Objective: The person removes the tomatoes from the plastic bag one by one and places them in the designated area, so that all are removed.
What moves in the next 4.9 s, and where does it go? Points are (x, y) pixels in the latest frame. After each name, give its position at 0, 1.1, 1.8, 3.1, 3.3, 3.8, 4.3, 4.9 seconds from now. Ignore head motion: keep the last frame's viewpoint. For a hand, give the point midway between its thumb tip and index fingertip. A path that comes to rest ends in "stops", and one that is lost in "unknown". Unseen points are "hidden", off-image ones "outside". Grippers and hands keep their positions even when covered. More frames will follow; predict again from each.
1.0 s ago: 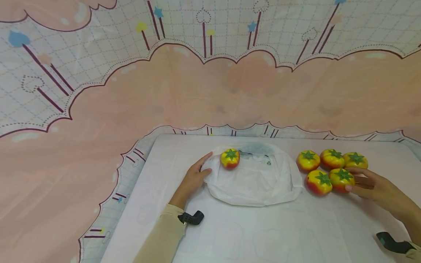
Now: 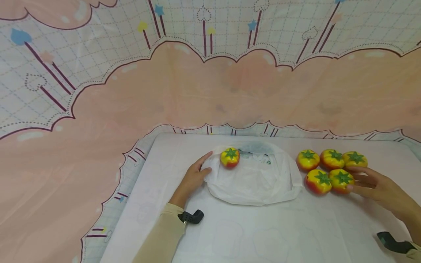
right hand: (342, 177) (345, 168) (323, 156) (284, 148) (277, 147) (262, 145) (250, 147) (239, 149)

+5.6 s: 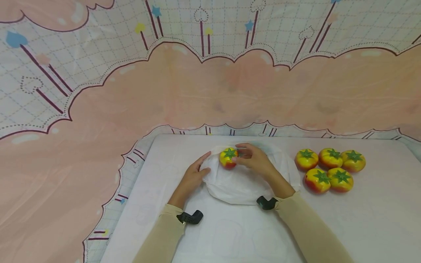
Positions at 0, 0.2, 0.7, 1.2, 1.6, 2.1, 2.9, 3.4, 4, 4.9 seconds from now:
yellow-red tomato: (228, 158) (228, 158) (228, 157) (228, 157) (228, 157) (229, 157) (234, 156) (239, 155) (248, 155) (268, 154)
right hand: (229, 152) (228, 153) (226, 154) (226, 154) (227, 155) (227, 154) (231, 153) (237, 151) (245, 152) (266, 151)

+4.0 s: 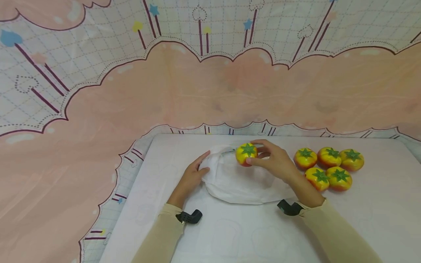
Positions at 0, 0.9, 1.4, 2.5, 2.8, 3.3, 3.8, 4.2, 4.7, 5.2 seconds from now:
yellow-red tomato: (247, 154) (267, 153) (281, 153) (313, 157) (323, 157) (342, 160) (357, 163) (363, 168) (367, 172) (368, 177)
right hand: (244, 151) (265, 150) (280, 149) (312, 153) (322, 153) (344, 156) (360, 157) (367, 162) (371, 165) (371, 171)

